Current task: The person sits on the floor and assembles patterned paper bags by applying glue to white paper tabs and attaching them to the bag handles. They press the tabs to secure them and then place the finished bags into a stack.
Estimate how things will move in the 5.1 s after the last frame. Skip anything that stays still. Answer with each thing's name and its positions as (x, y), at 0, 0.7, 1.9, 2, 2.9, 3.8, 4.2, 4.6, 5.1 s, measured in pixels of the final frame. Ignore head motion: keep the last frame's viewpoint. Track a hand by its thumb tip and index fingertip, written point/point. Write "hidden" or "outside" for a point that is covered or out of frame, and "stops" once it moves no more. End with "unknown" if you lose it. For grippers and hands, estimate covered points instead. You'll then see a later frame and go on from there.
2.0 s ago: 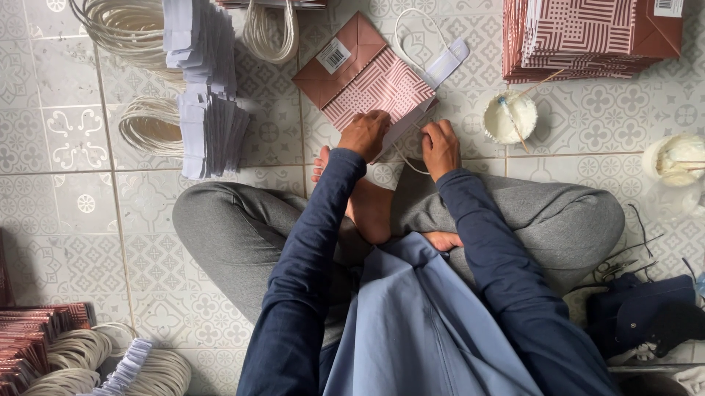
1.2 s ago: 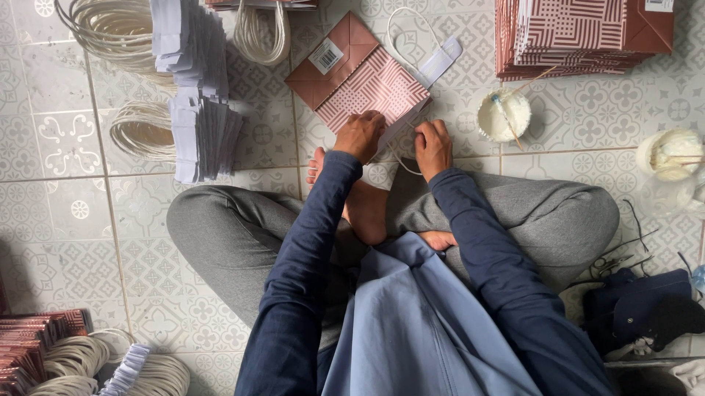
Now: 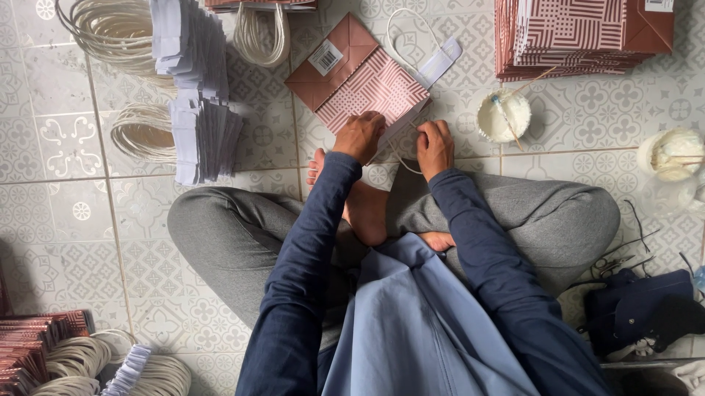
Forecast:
white cord handle with paper tab: (423, 48) (423, 48) (423, 48) (423, 48) (423, 48) (423, 48) (423, 48) (423, 48) (436, 26)
left hand: (382, 131)/(381, 130) (382, 130)/(382, 128) (387, 133)/(388, 128) (387, 133)/(388, 127) (386, 131)/(389, 128) (395, 133)/(393, 130) (398, 134)/(406, 119) (410, 139)/(417, 109) (412, 132)/(415, 100)
right hand: (422, 132)/(420, 131) (422, 133)/(419, 130) (425, 133)/(419, 130) (424, 133)/(419, 130) (425, 132)/(420, 129) (425, 132)/(419, 132) (418, 141)/(415, 131) (418, 135)/(417, 130) (437, 53)/(428, 46)

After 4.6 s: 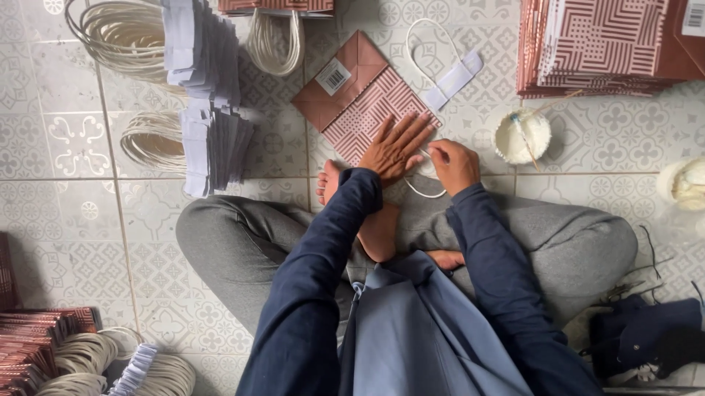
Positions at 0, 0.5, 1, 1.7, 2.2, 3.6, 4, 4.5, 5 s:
white cord handle with paper tab: (422, 172) (426, 165) (426, 165) (426, 165) (453, 156) (432, 161) (432, 161) (409, 129) (405, 128)
white cord handle with paper tab: (443, 65) (457, 39) (473, 30) (473, 30) (473, 30) (538, 118) (528, 120) (501, 130) (424, 151)
left hand: (424, 157)/(433, 127) (426, 151)/(432, 118) (426, 148)/(428, 112) (426, 145)/(425, 110) (352, 145)/(330, 128) (419, 125)/(423, 103) (412, 177)/(410, 129) (388, 138)/(391, 127) (382, 141)/(388, 129)
right hand: (431, 151)/(431, 145) (456, 67)/(447, 58) (439, 121)/(436, 109) (437, 110)/(438, 106) (394, 169)/(388, 168) (540, 124)/(544, 123) (534, 136)/(544, 126) (525, 149)/(533, 134) (452, 151)/(447, 143)

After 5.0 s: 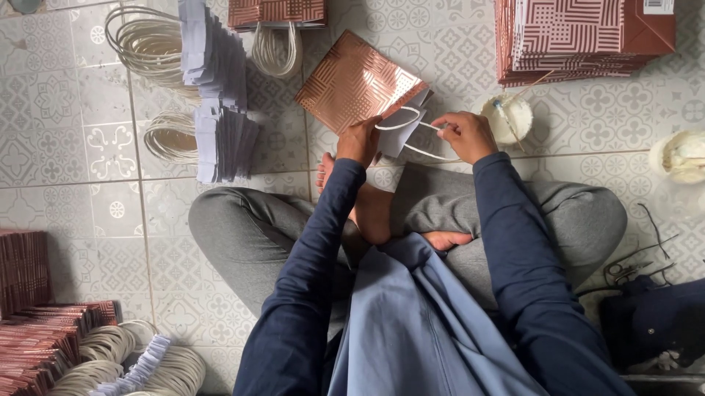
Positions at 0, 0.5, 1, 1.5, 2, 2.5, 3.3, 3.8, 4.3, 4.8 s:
white cord handle with paper tab: (397, 117) (393, 120) (402, 143) (406, 146) stops
white cord handle with paper tab: (415, 136) (411, 136) (412, 151) stops
left hand: (376, 130)/(382, 119) (369, 132)/(377, 120) (379, 145)/(380, 129) (382, 149)/(378, 129) (383, 151)/(377, 129) (383, 152)/(378, 130) (383, 153)/(377, 129) (383, 153)/(377, 129) (383, 153)/(377, 130) (383, 150)/(380, 134)
right hand: (440, 132)/(435, 125) (435, 129)/(431, 120) (424, 134)/(418, 131) stops

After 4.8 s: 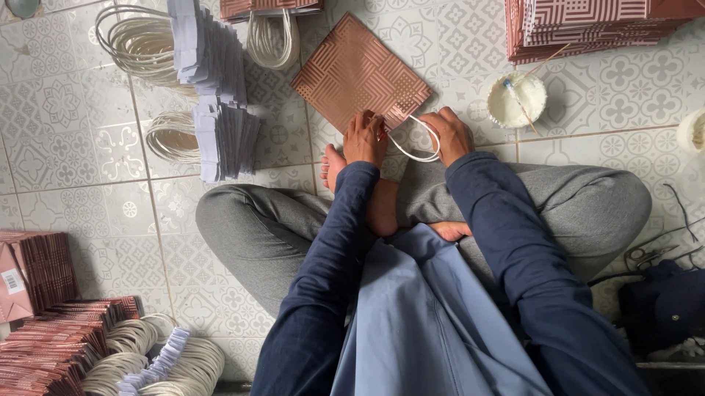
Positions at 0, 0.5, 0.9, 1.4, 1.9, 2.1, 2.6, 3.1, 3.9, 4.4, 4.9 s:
white cord handle with paper tab: (413, 135) (415, 137) (415, 139) hidden hidden hidden (417, 124) hidden hidden (404, 152) (400, 130)
white cord handle with paper tab: (416, 142) (416, 143) (417, 142) hidden hidden hidden (417, 126) hidden hidden (405, 154) (402, 131)
left hand: (385, 139)/(381, 121) (386, 138)/(381, 119) (387, 138)/(379, 116) (378, 142)/(373, 125) (371, 160)/(369, 140) (373, 162)/(369, 143) (372, 162)/(370, 148) (370, 157)/(365, 157) (371, 158)/(364, 155) (367, 161)/(360, 156) (368, 160)/(360, 141)
right hand: (427, 125)/(419, 121) (431, 125)/(423, 121) (426, 132)/(422, 118) (347, 106)/(338, 81) (337, 116)/(323, 93) (335, 118)/(319, 95) (335, 122)/(319, 99) (335, 130)/(324, 100) (354, 105)/(342, 79) (374, 80)/(375, 52) (344, 145)/(328, 121)

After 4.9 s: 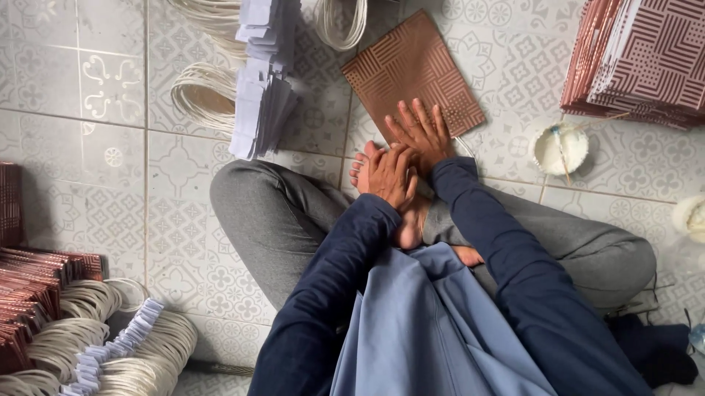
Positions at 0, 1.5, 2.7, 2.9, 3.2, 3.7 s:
copper patterned paper bag: (412, 86) (495, 80) outside outside stops
white cord handle with paper tab: (460, 150) (525, 189) (360, 13) (356, 9) (350, 2) (350, 2)
white cord handle with paper tab: (462, 151) (526, 193) (360, 15) (356, 12) (350, 6) (350, 6)
left hand: (415, 170)/(416, 149) (449, 163)/(435, 132) outside outside (515, 17)/(503, 32) (612, 98)/(646, 70)
right hand: (389, 146)/(383, 119) (565, 128)/(579, 97) outside (470, 13)/outside outside outside

